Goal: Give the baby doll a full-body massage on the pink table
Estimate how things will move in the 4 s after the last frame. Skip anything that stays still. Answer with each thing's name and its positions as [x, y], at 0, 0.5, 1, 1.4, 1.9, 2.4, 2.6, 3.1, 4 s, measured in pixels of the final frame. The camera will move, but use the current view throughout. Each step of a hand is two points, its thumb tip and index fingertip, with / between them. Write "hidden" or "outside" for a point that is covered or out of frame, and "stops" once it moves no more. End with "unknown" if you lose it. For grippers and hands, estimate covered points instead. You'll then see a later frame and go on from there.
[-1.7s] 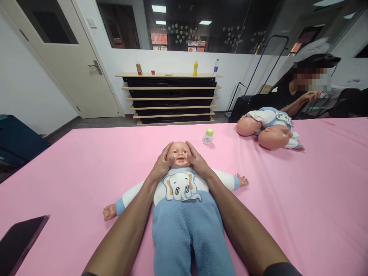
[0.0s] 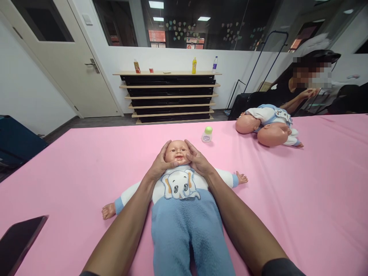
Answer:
left hand: [179, 163]/[171, 141] [181, 164]/[171, 141] [170, 152]/[171, 141] [182, 165]/[171, 141] [177, 154]/[171, 142] [168, 149]/[171, 141] [167, 148]/[171, 141] [167, 147]/[171, 141] [160, 174]/[160, 177]

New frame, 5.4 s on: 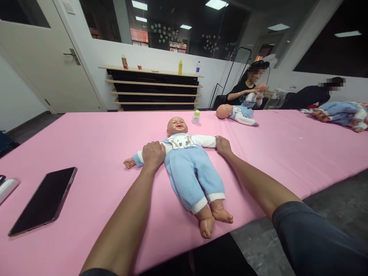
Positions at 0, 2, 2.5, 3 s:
baby doll in blue and white elephant outfit: [185, 155] [187, 155] [176, 155] [177, 154]
left hand: [162, 144]/[159, 146] [202, 200]/[203, 202] [194, 178]/[199, 175] unknown

